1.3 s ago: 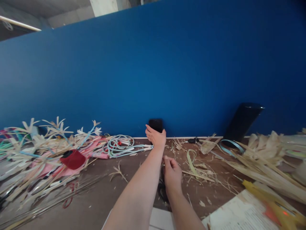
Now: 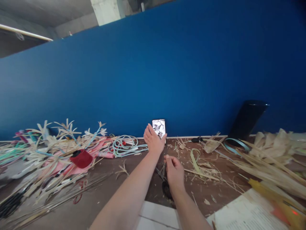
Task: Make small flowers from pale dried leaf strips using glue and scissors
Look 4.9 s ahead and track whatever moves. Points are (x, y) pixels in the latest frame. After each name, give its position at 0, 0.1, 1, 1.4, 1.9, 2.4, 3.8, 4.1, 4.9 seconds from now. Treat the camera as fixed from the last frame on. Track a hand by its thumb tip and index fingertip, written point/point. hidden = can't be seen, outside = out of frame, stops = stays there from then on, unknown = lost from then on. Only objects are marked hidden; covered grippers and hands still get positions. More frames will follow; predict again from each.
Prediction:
left hand: (165, 134)/(149, 125) (163, 139)/(155, 127) (148, 139)/(158, 129) (146, 140)/(152, 128) (152, 151)/(159, 141) (153, 149)/(160, 140) (156, 150)/(163, 141) stops

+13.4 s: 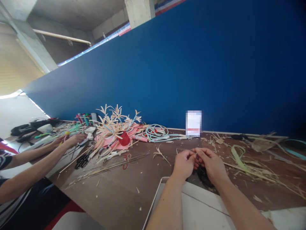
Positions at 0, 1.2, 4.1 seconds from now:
small pale dried leaf strip piece: (196, 155) hidden outside
shallow white cardboard box lid: (195, 211) (195, 211) (148, 201)
left hand: (196, 154)/(198, 158) (167, 157)/(168, 155) (115, 186)/(114, 190)

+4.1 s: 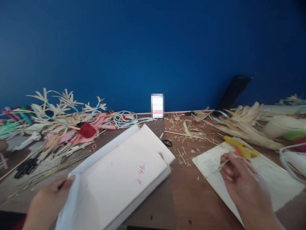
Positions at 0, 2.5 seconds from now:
shallow white cardboard box lid: (117, 179) (147, 165)
yellow hot glue gun: (241, 148) (268, 153)
left hand: (76, 178)/(76, 182) (204, 181)/(204, 170)
right hand: (229, 156)/(230, 158) (245, 159)/(250, 163)

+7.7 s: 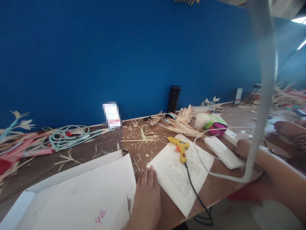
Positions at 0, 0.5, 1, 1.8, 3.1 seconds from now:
small pale dried leaf strip piece: hidden hidden hidden (148, 172) (135, 137)
shallow white cardboard box lid: (81, 198) (81, 198) (81, 198) (81, 198) (45, 216)
left hand: (154, 187)/(156, 171) (154, 188)/(156, 172) (160, 184)/(163, 173) (144, 177)/(152, 170) (33, 151)/(39, 150)

